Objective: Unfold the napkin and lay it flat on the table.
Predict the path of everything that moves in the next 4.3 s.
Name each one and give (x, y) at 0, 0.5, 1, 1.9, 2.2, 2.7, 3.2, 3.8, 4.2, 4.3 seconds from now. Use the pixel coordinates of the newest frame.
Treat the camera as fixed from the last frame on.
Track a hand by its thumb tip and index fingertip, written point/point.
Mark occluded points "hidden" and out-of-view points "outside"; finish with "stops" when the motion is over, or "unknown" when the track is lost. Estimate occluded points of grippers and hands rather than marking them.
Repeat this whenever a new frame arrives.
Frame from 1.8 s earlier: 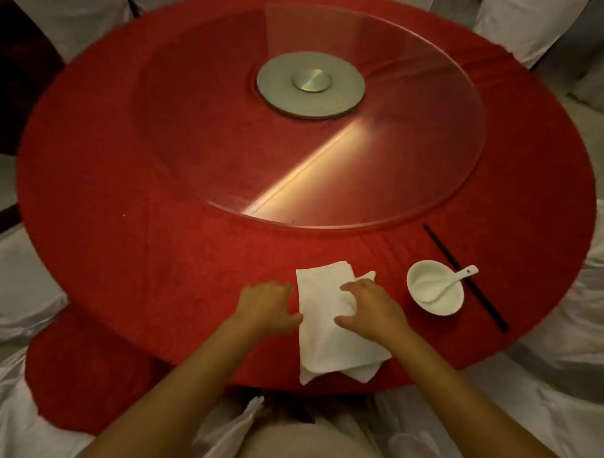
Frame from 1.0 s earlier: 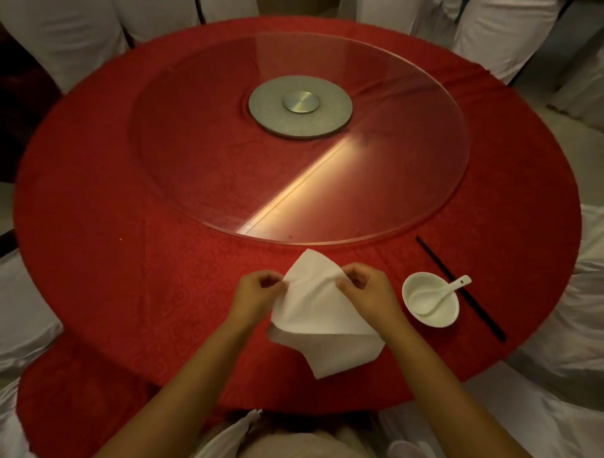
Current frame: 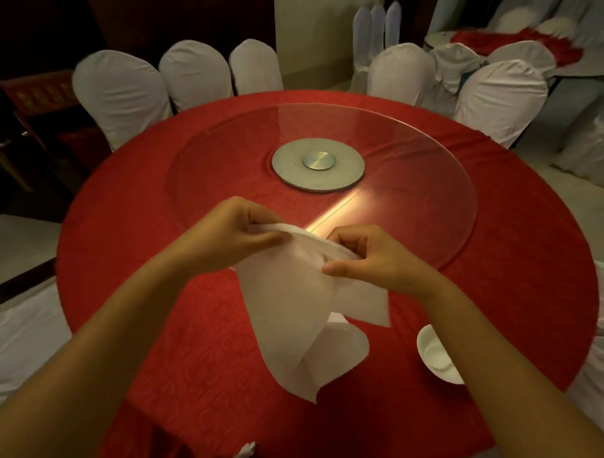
white cloth napkin: (302, 302) (312, 279) (291, 242) (306, 257) (318, 194) (311, 57) (302, 258) (298, 312) (298, 342) (298, 347)
left hand: (285, 232)/(294, 234) (291, 190)/(297, 186) (294, 142)/(297, 136) (214, 205)/(219, 207) (238, 69)/(243, 69) outside (228, 306)/(233, 306) (225, 396)/(229, 389) (221, 437)/(225, 429) (219, 448)/(223, 436)
right hand: (319, 269)/(326, 266) (318, 218)/(317, 206) (305, 181)/(312, 131) (365, 196)/(362, 200) (381, 75)/(377, 78) outside (377, 306)/(373, 307) (370, 405)/(370, 399) (379, 455)/(375, 448) outside

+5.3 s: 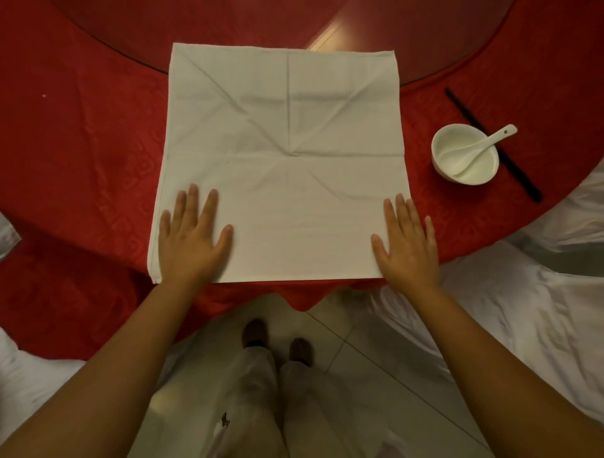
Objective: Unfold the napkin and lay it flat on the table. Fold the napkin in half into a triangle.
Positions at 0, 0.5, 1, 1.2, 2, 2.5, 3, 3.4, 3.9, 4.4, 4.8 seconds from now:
white cloth napkin: (285, 165) (285, 165) (285, 165) (285, 165) (285, 165) (285, 165) (285, 165) (287, 165) (276, 158) (252, 131) (246, 130)
left hand: (229, 225)/(211, 189) (292, 155)/(289, 119) (207, 133)/(179, 107) (275, 96)/(268, 55) (309, 163)/(298, 125) (327, 209)/(312, 171) (342, 245)/(332, 203) (340, 238)/(332, 202) (300, 191)/(302, 189) (193, 111)/(192, 108) (179, 103)/(179, 106)
right hand: (375, 235)/(389, 200) (300, 152)/(310, 116) (365, 134)/(389, 108) (316, 95)/(322, 57) (363, 147)/(376, 121) (406, 264)/(431, 239) (412, 262)/(422, 249) (411, 217)/(401, 210) (331, 113)/(330, 110) (194, 28)/(189, 25) (174, 36)/(170, 35)

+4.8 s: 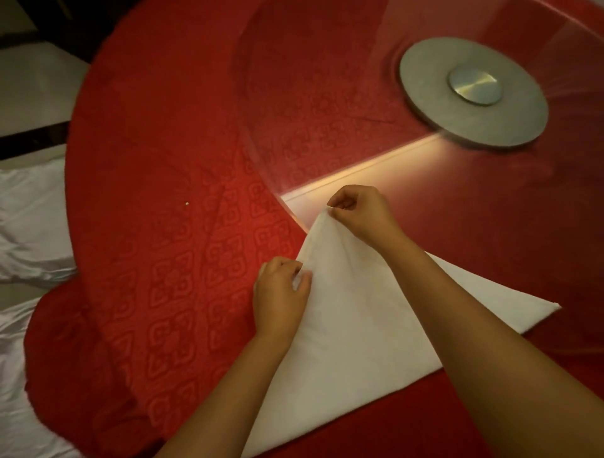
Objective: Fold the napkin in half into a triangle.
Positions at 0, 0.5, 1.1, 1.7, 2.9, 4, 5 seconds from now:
white cloth napkin: (359, 326) (364, 323) (360, 324) (359, 346) (362, 431) (386, 440) (358, 412)
left hand: (304, 271)/(301, 269) (305, 252)/(298, 244) (314, 222)/(316, 222) (336, 224)/(339, 221) (360, 275)/(361, 273) outside/(426, 405) outside
right hand: (331, 210)/(329, 209) (348, 208)/(349, 196) (515, 339)/(510, 340) (498, 389)/(498, 393) outside outside outside

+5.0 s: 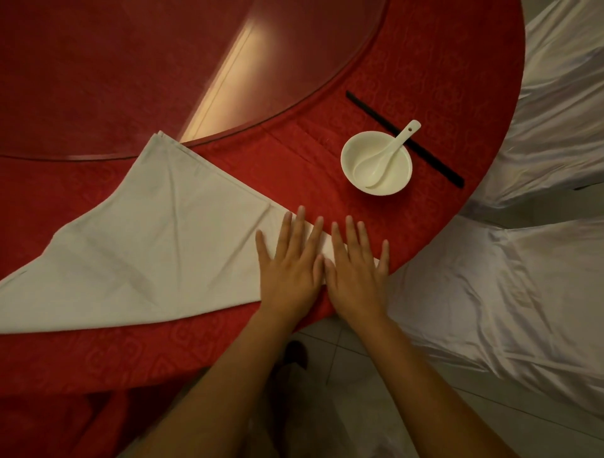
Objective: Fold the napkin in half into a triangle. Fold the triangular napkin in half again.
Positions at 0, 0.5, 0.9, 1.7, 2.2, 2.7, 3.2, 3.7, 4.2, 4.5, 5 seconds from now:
white cloth napkin: (170, 250) (170, 250) (170, 250) (170, 250) (170, 250) (170, 250) (170, 250) (148, 253) (166, 247) (165, 246) (157, 243)
left hand: (324, 252)/(318, 216) (178, 276)/(166, 238) (162, 278)/(152, 240) (7, 315)/outside (125, 270)/(117, 234) (209, 276)/(197, 234) (233, 281)/(220, 241) (228, 300)/(213, 269) (208, 303)/(201, 307) (192, 297)/(187, 299) (203, 294)/(196, 283)
right hand: (323, 257)/(338, 222) (332, 261)/(349, 224) (161, 264)/(156, 221) (172, 267)/(168, 228) (174, 265)/(172, 226) (336, 259)/(358, 236) (353, 266)/(363, 261) (294, 193)/(266, 175) (172, 137)/(182, 151) (162, 133)/(171, 142) (261, 196)/(272, 217)

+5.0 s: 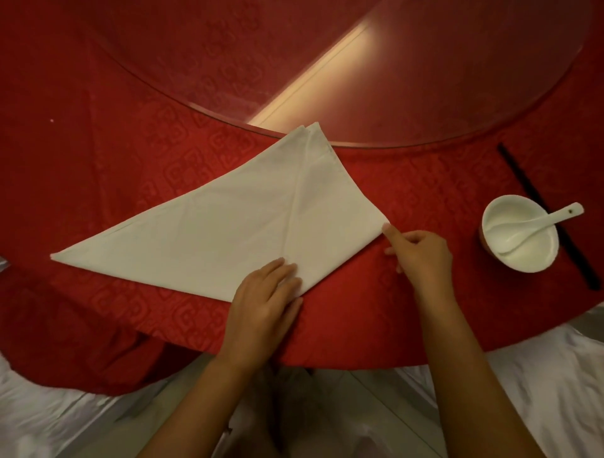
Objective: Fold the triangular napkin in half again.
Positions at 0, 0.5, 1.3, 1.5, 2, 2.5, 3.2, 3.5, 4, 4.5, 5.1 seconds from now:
white cloth napkin: (264, 225) (266, 237) (279, 259) (279, 259) (279, 259) (279, 259) (279, 259) (275, 262) (289, 253) (308, 260) (310, 253)
left hand: (300, 295)/(295, 280) (288, 311)/(282, 313) (314, 314)/(313, 274) (314, 314)/(315, 276) (317, 315)/(316, 275) (163, 270)/(138, 237) (86, 266)/(74, 244) (81, 253)/(73, 248) (126, 194)/(134, 185) (234, 257)/(238, 213) (281, 329)/(258, 305)
right hand: (385, 221)/(386, 245) (375, 247)/(379, 257) (324, 261)/(316, 223) (334, 226)/(333, 186) (325, 235)/(327, 195) (247, 247)/(249, 206) (125, 275)/(133, 263) (119, 279)/(127, 268) (194, 215)/(193, 225) (318, 184)/(315, 193) (340, 172)/(337, 179)

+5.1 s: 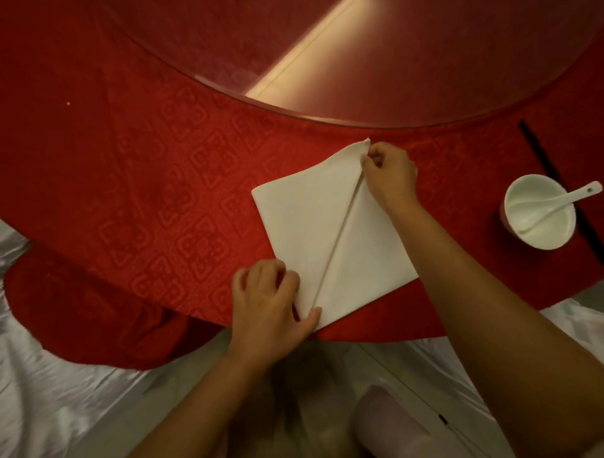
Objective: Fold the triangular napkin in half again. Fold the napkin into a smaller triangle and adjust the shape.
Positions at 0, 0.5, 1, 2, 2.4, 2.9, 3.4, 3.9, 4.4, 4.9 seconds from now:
white cloth napkin: (335, 234) (336, 233) (338, 238) (338, 238) (338, 238) (338, 238) (340, 243) (346, 233) (425, 109) (342, 233)
left hand: (314, 307)/(291, 285) (307, 301)/(300, 310) (312, 275)/(316, 269) (313, 340)/(337, 310) (328, 249)/(328, 206) (291, 196)/(282, 164) (311, 179)/(303, 182) (313, 180)/(325, 178) (311, 98)/(321, 94) (287, 277)/(303, 258)
right hand: (366, 153)/(362, 161) (366, 155)/(363, 157) (360, 166)/(370, 123) (340, 189)/(338, 152) (339, 188)/(338, 153) (382, 179)/(401, 149) (392, 207)/(398, 202) (392, 197)/(392, 192) (491, 126)/(482, 119) (366, 296)/(358, 279)

